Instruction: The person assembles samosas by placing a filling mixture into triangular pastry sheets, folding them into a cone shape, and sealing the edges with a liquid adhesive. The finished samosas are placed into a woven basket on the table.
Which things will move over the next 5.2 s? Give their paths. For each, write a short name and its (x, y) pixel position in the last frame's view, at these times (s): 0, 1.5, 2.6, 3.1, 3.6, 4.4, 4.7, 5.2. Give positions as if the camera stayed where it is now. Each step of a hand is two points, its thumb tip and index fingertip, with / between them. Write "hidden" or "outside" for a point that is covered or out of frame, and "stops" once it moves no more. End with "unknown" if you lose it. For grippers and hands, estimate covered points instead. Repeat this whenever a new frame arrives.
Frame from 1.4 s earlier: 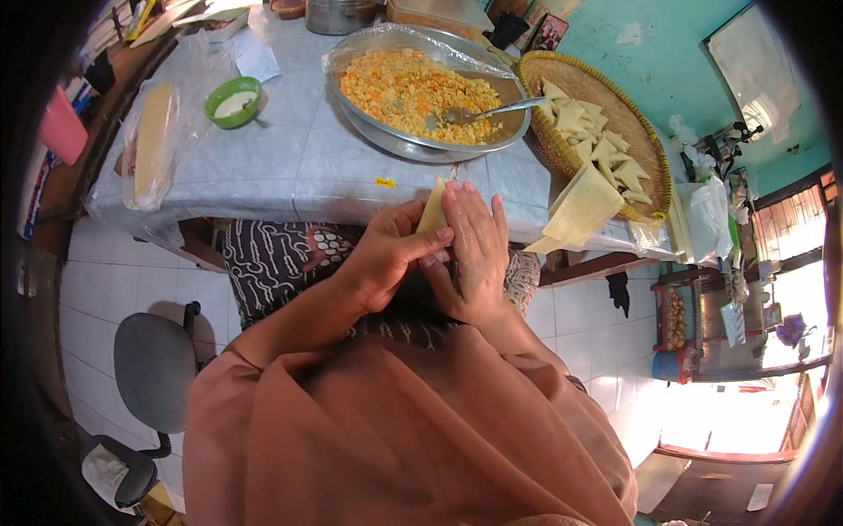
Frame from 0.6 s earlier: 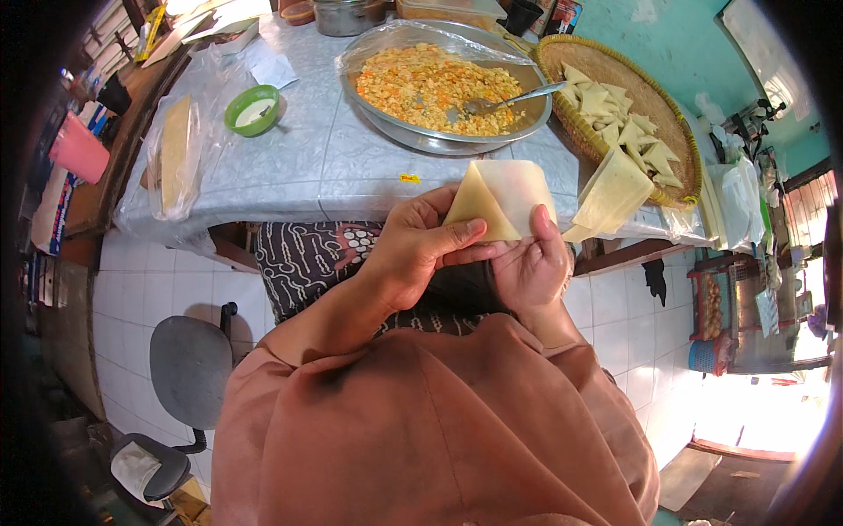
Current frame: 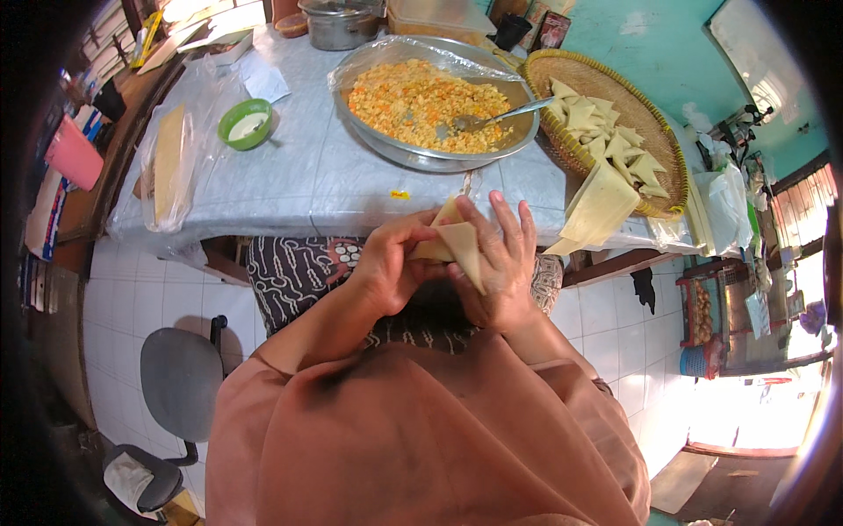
folded triangular samosa: (450, 239) (216, 176) (212, 141) (212, 136) (220, 139) (208, 140) (212, 137) (196, 137)
small metal spoon: (262, 133) (262, 133) (273, 101) (262, 113) (263, 106) (269, 108) (270, 109) (267, 127)
left hand: (429, 219)/(454, 213) (215, 174)/(215, 164) (203, 138)/(202, 126) (202, 132)/(203, 120) (210, 134)/(213, 124) (200, 135)/(201, 125) (202, 134)/(206, 123) (176, 140)/(194, 112)
right hand: (453, 267)/(447, 227) (279, 182)/(289, 163) (306, 90)/(295, 97) (305, 99)/(291, 102) (296, 103)/(283, 104) (298, 101)/(287, 105) (300, 100)/(290, 104) (256, 137)/(255, 94)

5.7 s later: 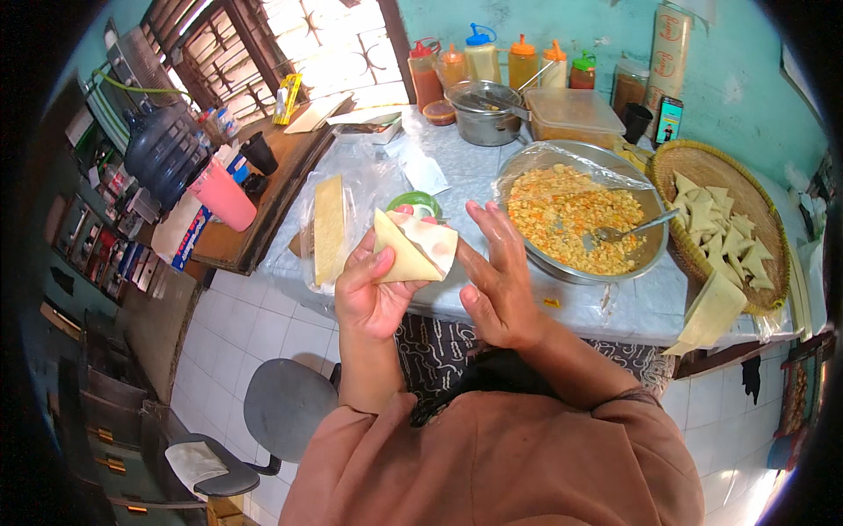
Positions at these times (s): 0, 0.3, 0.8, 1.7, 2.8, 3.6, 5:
folded triangular samosa: (411, 249) (454, 278) (564, 373) (573, 317) (596, 324) hidden hidden
left hand: (382, 249)/(399, 206) (429, 291)/(439, 225) (551, 396)/(553, 311) (582, 316)/(570, 264) (580, 345)/(581, 279) (483, 273)/(486, 265) (454, 317)/(452, 310)
right hand: (463, 289)/(455, 229) (488, 336)/(471, 271) (565, 411)/(595, 336) (570, 349)/(601, 293) (609, 341)/(596, 311) (735, 136)/(730, 122) (703, 102)/(693, 107)

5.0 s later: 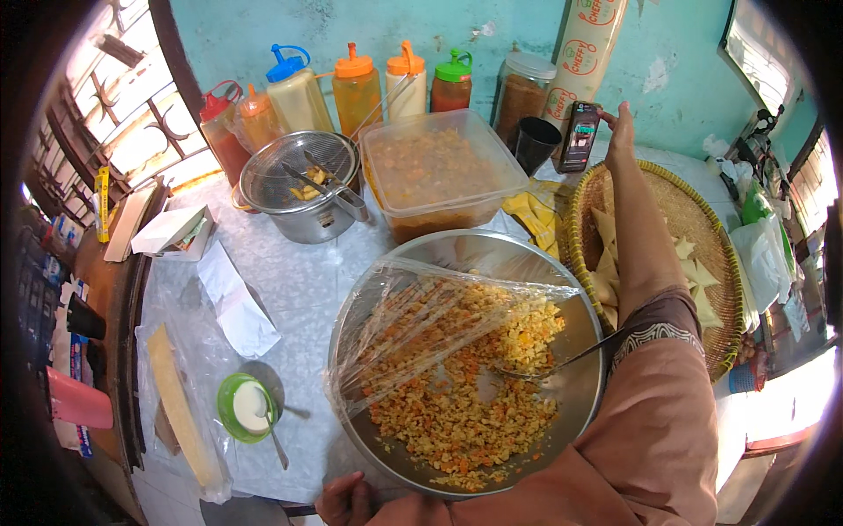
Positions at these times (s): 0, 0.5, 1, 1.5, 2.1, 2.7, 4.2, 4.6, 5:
long pastry sheet: (655, 401) (655, 401) (655, 401) (655, 401) hidden hidden (650, 408) (637, 525) outside
left hand: (348, 483)/(343, 477) (384, 480)/(375, 465) (382, 475)/(379, 461) (366, 474)/(366, 461) (372, 490)/(367, 487) (374, 488)/(367, 486) (349, 469)/(348, 458) (536, 499)/(574, 495) outside/(533, 487)
right hand: (627, 101)/(608, 103) (678, 81)/(668, 71) (700, 415)/(695, 364) (741, 225)/(707, 187) (605, 122)/(596, 138) (590, 123)/(583, 139) (637, 416)/(632, 406) (617, 518)/(601, 501) outside

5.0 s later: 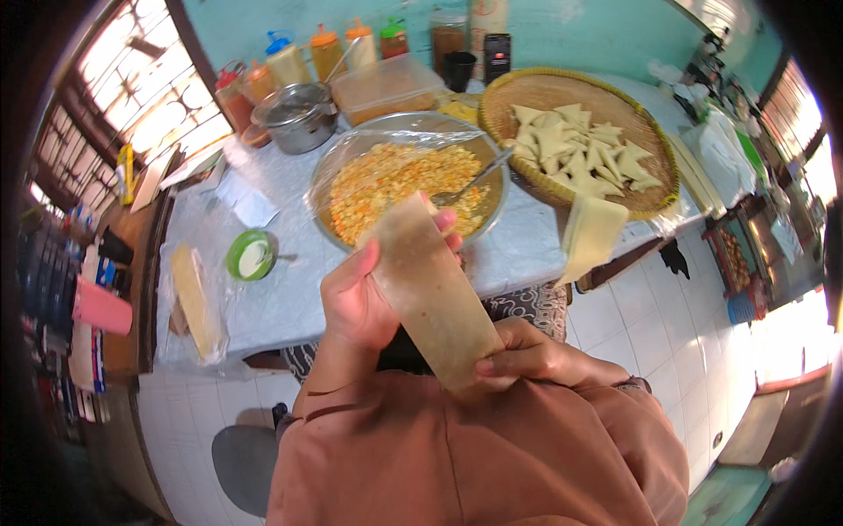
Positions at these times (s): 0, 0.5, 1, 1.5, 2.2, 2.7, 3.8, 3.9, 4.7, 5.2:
metal fork: (472, 181) (472, 181) (472, 181) (472, 181) (472, 181) (472, 181) (466, 189) (469, 187) (479, 185) (464, 206)
long pastry sheet: (435, 296) (457, 298) (473, 332) (470, 328) (444, 340) (431, 342) (389, 255) (360, 203) (346, 142) (356, 145)
left hand: (370, 234)/(428, 201) (421, 285)/(441, 229) (461, 354)/(459, 297) (436, 347)/(450, 296) (393, 301)/(449, 286) (387, 306)/(423, 282) (403, 298)/(417, 248) (377, 248)/(385, 200) (367, 161)/(369, 134) (379, 171)/(382, 138)
right hand: (481, 365)/(466, 377) (528, 255)/(442, 276) (503, 315)/(495, 297) (489, 329)/(477, 297) (472, 360)/(468, 350) (474, 350)/(474, 318) (489, 178)/(481, 169) (492, 178)/(485, 168) (497, 174)/(486, 168) (484, 185)/(471, 185)

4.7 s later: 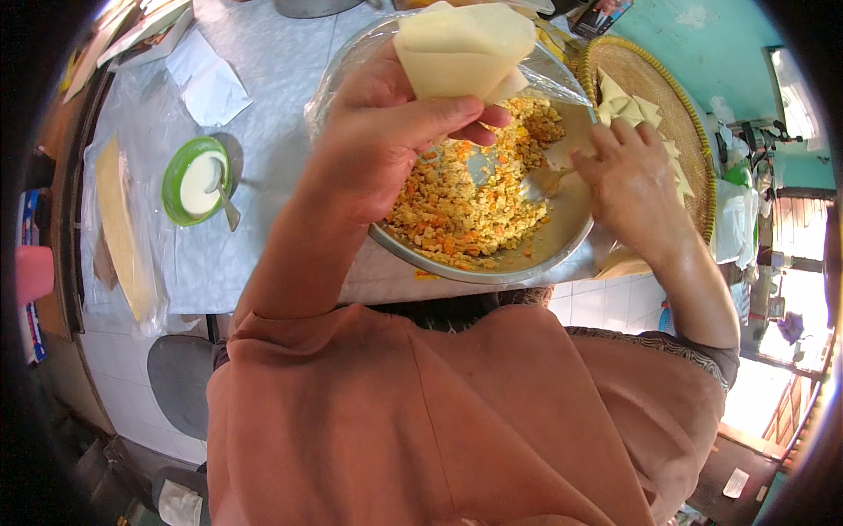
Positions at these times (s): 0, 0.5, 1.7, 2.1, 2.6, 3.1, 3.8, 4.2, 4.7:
metal fork: (564, 171) (534, 190) outside outside (569, 11) (568, 44) (619, 45) (583, 56) (660, 172)
long pastry sheet: (461, 53) (482, 68) (488, 78) (486, 69) (486, 65) (485, 64) (479, 63) (483, 68) (466, 59)
left hand: (474, 101)/(483, 48) (485, 127)/(501, 64) (489, 131)/(487, 44) (486, 128)/(482, 41) (474, 122)/(483, 49) (482, 119)/(486, 38) (493, 112)/(488, 43) (491, 107)/(484, 52) (479, 94)/(471, 49)
right hand: (597, 176)/(585, 158) (578, 182)/(562, 172) (703, 25)/outside (708, 72)/(674, 15) (700, 94)/(662, 29) (686, 118)/(642, 55) (690, 140)/(690, 78) (667, 130)/(662, 72) (678, 231)/(691, 203)

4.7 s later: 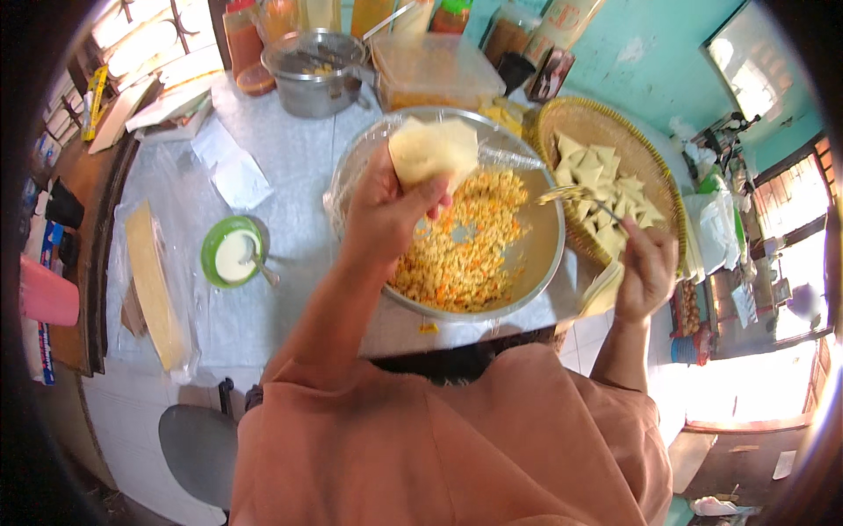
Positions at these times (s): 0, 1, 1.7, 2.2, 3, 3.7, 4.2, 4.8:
metal fork: (597, 203) (508, 240) (498, 258) (534, 224) (522, 138) (506, 147) (520, 133) (558, 150)
left hand: (444, 179)/(435, 145) (446, 181)/(437, 144) (442, 181)/(435, 144) (445, 198)/(439, 151) (445, 200)/(442, 150) (441, 174)/(443, 162) stops
right hand: (629, 246)/(631, 219) (538, 246)/(531, 236) (534, 247)/(522, 243) (570, 217)/(556, 210) (582, 173)/(570, 142) (566, 176)/(558, 150) (567, 165)/(562, 143) (612, 175)/(613, 160)

